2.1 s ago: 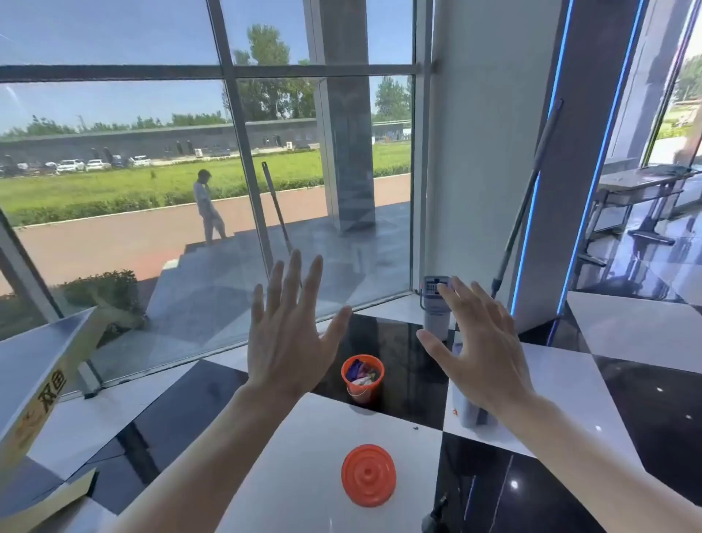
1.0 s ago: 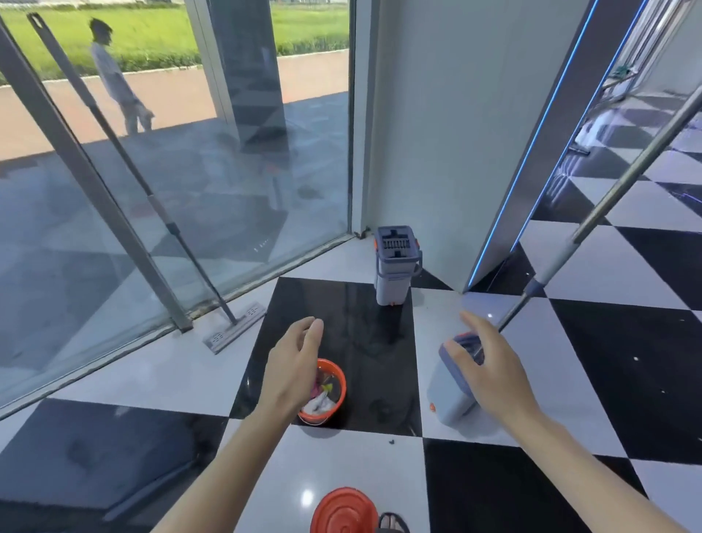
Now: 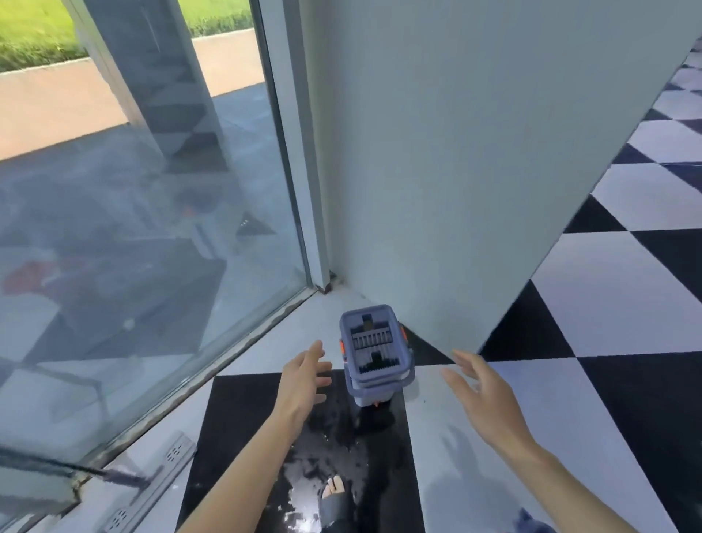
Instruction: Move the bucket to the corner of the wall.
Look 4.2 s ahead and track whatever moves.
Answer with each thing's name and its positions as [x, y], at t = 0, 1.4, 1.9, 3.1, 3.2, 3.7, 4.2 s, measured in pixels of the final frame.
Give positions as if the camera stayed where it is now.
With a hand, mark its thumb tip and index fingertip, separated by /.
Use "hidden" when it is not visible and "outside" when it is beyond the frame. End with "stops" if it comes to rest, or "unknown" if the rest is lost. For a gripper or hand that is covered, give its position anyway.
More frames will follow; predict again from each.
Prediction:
purple-grey mop bucket: [375, 354] [375, 363] [359, 314] [345, 283] [345, 282] [329, 301] [329, 301]
left hand: [316, 341]/[326, 350] [353, 342]/[350, 331] [343, 277]/[332, 280] [332, 247]/[331, 248] [331, 247]/[330, 248] [367, 258]/[369, 251] [451, 340]/[457, 330]
right hand: [446, 368]/[451, 349] [396, 338]/[398, 328] [379, 300]/[385, 294] [356, 273]/[365, 275] [355, 272]/[366, 273] [378, 271]/[393, 267] [482, 411]/[509, 419]

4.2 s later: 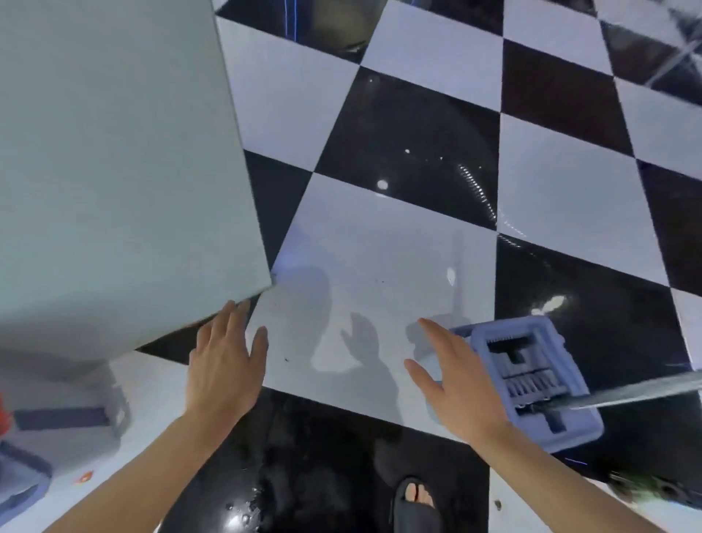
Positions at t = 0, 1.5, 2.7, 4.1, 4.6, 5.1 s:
purple-grey mop bucket with mop: [526, 382] [509, 382] [145, 375] [110, 363] stops
left hand: [261, 329]/[245, 300] [478, 383]/[463, 368] [71, 396]/[44, 377] [12, 435]/outside outside unknown
right hand: [406, 357]/[419, 317] [535, 376]/[542, 374] [193, 352]/[209, 354] [126, 369]/[154, 339] outside/[13, 371] outside

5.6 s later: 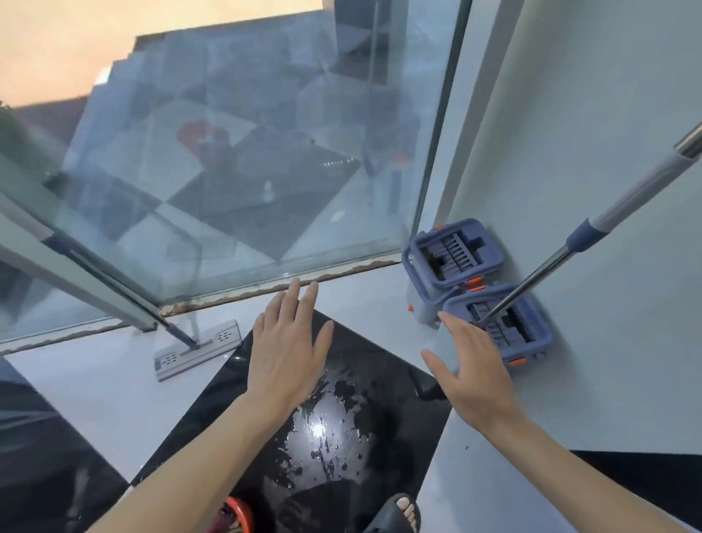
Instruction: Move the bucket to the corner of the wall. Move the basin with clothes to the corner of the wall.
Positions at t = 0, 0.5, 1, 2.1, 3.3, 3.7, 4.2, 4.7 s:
orange basin with clothes: [230, 518] [230, 518] [230, 518] [225, 507] outside outside outside [492, 493]
left hand: [327, 319]/[312, 285] outside outside outside outside outside outside [520, 494]/[500, 488]
right hand: [425, 346]/[437, 311] outside outside [187, 497]/[205, 503] outside outside outside [523, 499]/outside

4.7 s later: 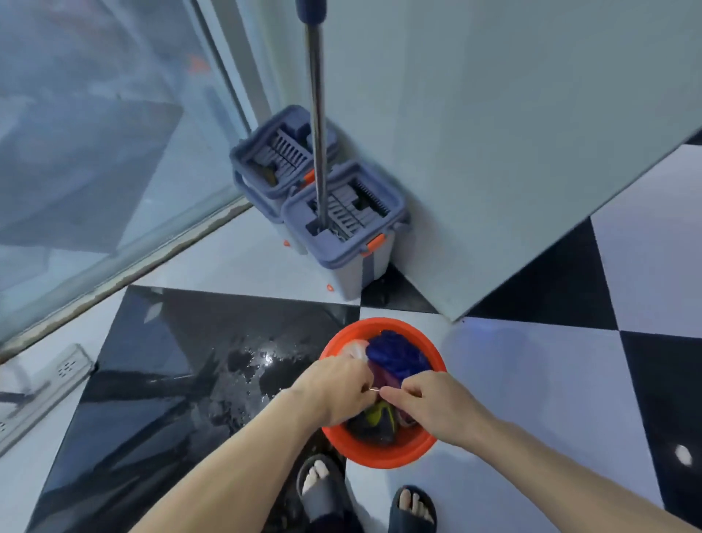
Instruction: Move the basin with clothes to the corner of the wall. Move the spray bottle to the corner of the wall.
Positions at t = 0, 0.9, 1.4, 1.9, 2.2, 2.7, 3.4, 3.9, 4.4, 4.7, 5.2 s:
orange basin with clothes: [382, 392] [399, 303] [399, 304] [396, 306] [394, 308] stops
left hand: [375, 382]/[358, 386] [407, 286]/[393, 286] [406, 287]/[393, 287] [378, 296]/[375, 300] [364, 320]/[361, 323] [361, 322]/[366, 322] [174, 482]/[151, 450] outside outside outside outside
right hand: [379, 386]/[415, 410] [408, 293]/[415, 315] [410, 294]/[414, 310] [405, 316]/[398, 317] [398, 344]/[398, 343] [407, 361]/[413, 353] [267, 463]/[275, 409] outside outside outside outside

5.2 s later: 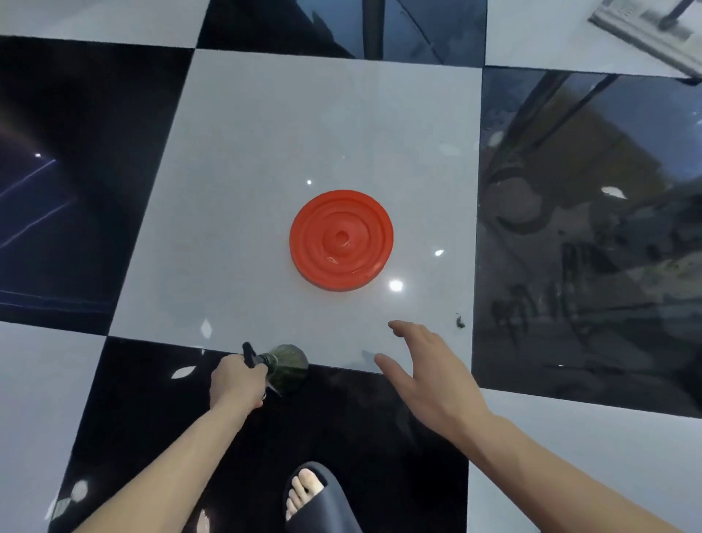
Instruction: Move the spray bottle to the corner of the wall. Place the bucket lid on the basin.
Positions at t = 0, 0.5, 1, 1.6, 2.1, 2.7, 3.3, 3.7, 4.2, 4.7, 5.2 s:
dark green spray bottle: [280, 368] [458, 320] outside outside outside stops
round orange bucket lid: [341, 240] [341, 240] [341, 240] [341, 240] [341, 240] [341, 240] [341, 240] [341, 240] [341, 240] [342, 247] [402, 214]
left hand: [254, 369]/[259, 375] [486, 304]/[490, 308] outside outside outside outside [642, 258]/[658, 220] [393, 222]/[386, 193] [296, 250]/[282, 243] [309, 264]/[311, 260] [352, 240]/[352, 227]
right hand: [378, 347]/[386, 309] [486, 329]/[493, 278] outside outside outside outside outside [522, 274]/[543, 237] [390, 255]/[411, 234] [382, 261]/[379, 267] [486, 223]/[446, 254]

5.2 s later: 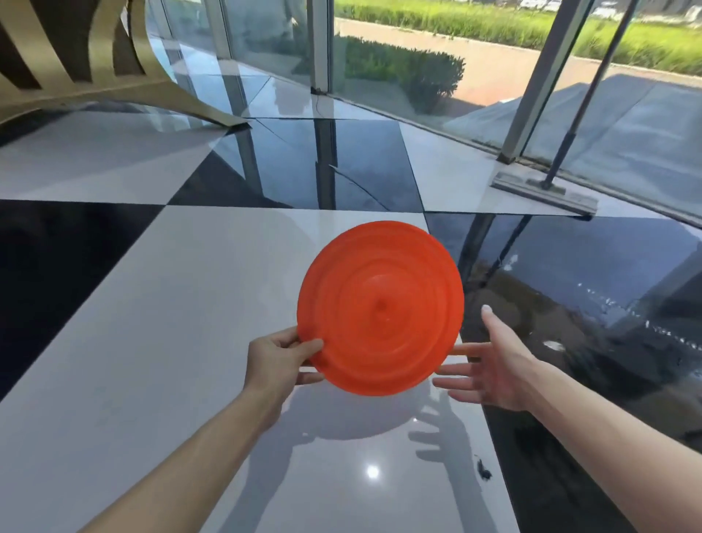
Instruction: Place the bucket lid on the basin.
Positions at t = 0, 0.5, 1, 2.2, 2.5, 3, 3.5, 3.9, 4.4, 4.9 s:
round orange bucket lid: [381, 308] [556, 322] outside outside outside outside outside outside outside outside
left hand: [322, 342]/[321, 326] [475, 305]/[483, 283] outside outside outside outside outside outside outside unknown
right hand: [479, 307]/[443, 355] [638, 311]/[626, 313] outside outside outside outside outside outside outside unknown

